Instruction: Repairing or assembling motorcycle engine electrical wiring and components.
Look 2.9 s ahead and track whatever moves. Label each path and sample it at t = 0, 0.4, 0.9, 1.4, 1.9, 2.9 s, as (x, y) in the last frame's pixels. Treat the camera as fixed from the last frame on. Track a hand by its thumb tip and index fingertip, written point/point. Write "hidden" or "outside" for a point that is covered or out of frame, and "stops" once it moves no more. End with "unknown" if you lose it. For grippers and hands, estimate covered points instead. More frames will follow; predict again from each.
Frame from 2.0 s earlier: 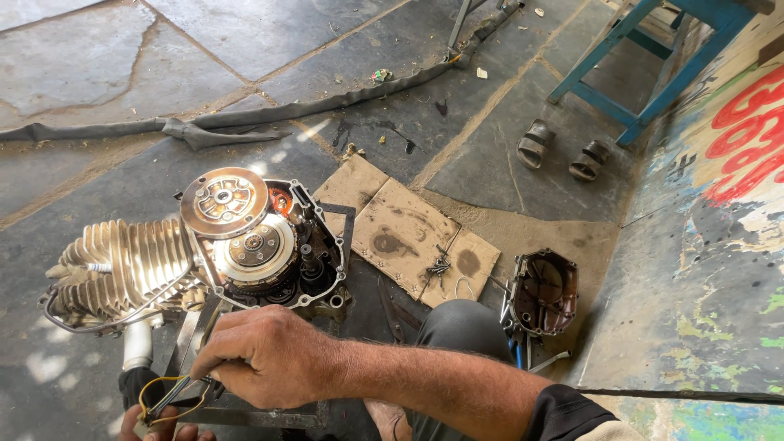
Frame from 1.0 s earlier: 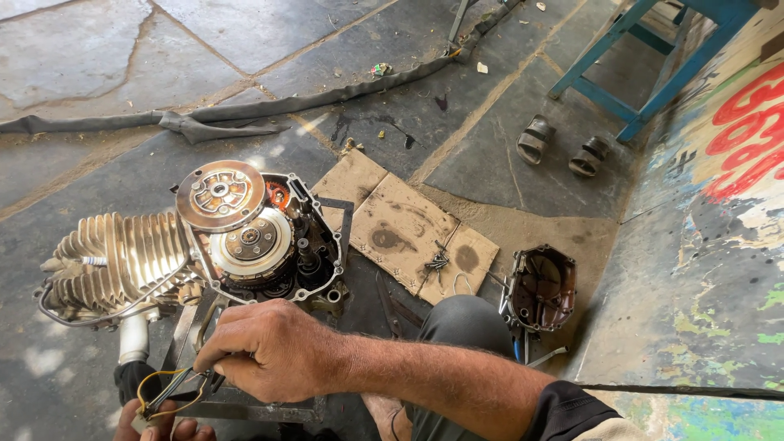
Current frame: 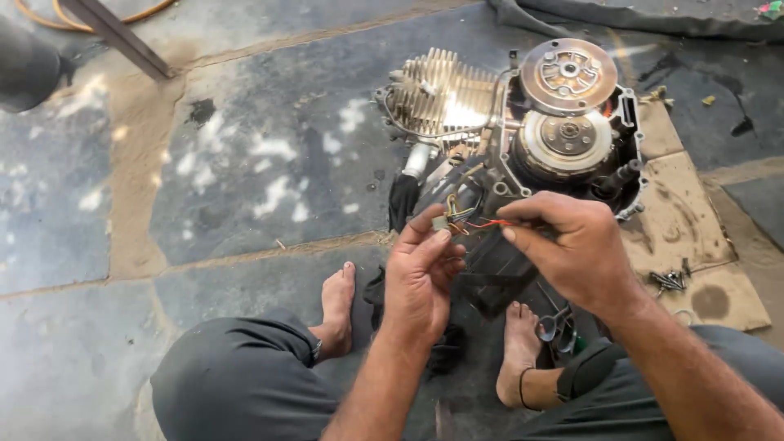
left hand: (438, 234)/(436, 208) (441, 234)/(443, 211) (417, 229)/(428, 224) (467, 249)/(471, 227) (477, 247)/(474, 241) (477, 254)/(475, 239)
right hand: (505, 233)/(503, 214) (499, 236)/(494, 218) (502, 237)/(500, 232) (495, 237)/(493, 227) (491, 243)/(490, 233) (491, 250)/(493, 245)

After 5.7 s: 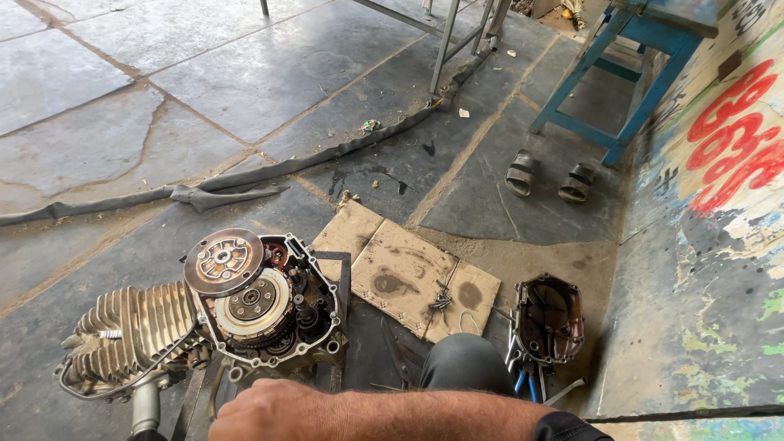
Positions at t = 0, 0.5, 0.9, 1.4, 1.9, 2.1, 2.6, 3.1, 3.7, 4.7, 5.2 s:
colored wire harness with plastic connector: hidden hidden outside outside (197, 437) (190, 439) (190, 436) (194, 437) (189, 439) outside outside
right hand: outside outside outside (224, 413)/(222, 406) (215, 415)/(208, 407) (211, 430)/(203, 421) outside/(210, 433) (221, 421)/(229, 419) (212, 423)/(205, 416) outside outside

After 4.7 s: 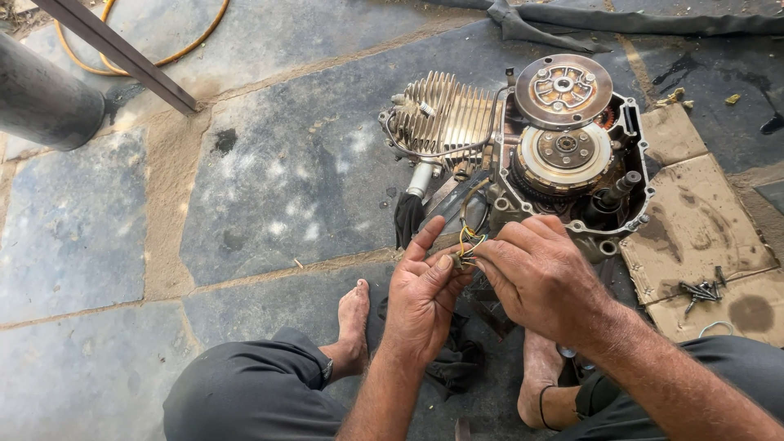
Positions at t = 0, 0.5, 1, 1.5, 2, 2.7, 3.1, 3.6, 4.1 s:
left hand: (443, 254)/(439, 221) (444, 254)/(440, 222) (445, 255)/(441, 223) (452, 258)/(449, 225) (449, 258)/(447, 226) (453, 259)/(447, 224) (458, 259)/(447, 222) (453, 257)/(441, 220) (459, 261)/(444, 223)

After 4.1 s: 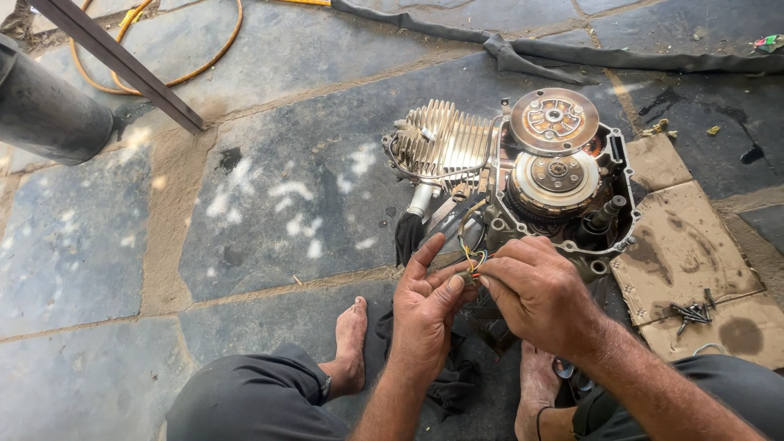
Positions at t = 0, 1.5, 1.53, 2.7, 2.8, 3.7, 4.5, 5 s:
colored wire harness with plastic connector: (473, 266) (466, 262) (466, 262) (481, 267) (486, 271) (447, 254) (460, 252) (462, 248)
left hand: (458, 275)/(442, 239) (460, 279)/(441, 246) (459, 279)/(440, 247) (459, 281)/(443, 239) (460, 289)/(444, 239) (436, 251)/(433, 207) (448, 232)/(436, 197) (452, 231)/(447, 195)
right hand: (482, 278)/(482, 271) (477, 278)/(478, 271) (478, 278)/(478, 271) (510, 266)/(497, 233) (534, 253)/(509, 223) (451, 269)/(454, 251) (451, 266)/(461, 245) (458, 267)/(455, 252)

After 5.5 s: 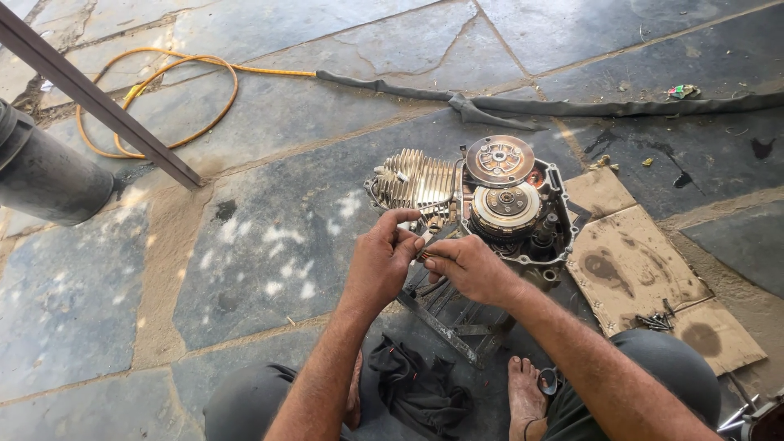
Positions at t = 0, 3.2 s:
colored wire harness with plastic connector: (423, 252) (403, 342)
black cloth rag: (420, 388) (383, 370)
left hand: (419, 240)/(418, 217) (368, 357)/(338, 340)
right hand: (425, 263)/(425, 264) (545, 208)/(541, 185)

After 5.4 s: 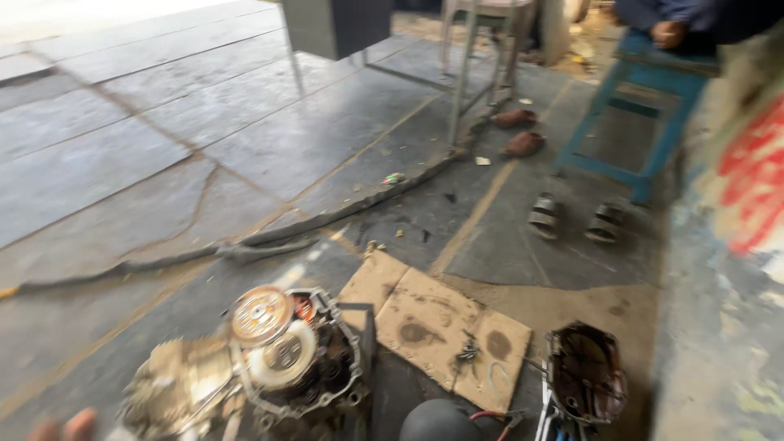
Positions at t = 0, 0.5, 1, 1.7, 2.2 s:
black cloth rag: hidden outside outside outside (348, 418)
left hand: (139, 418)/(119, 389) outside outside/(324, 429) outside/(293, 420) outside/(340, 420)

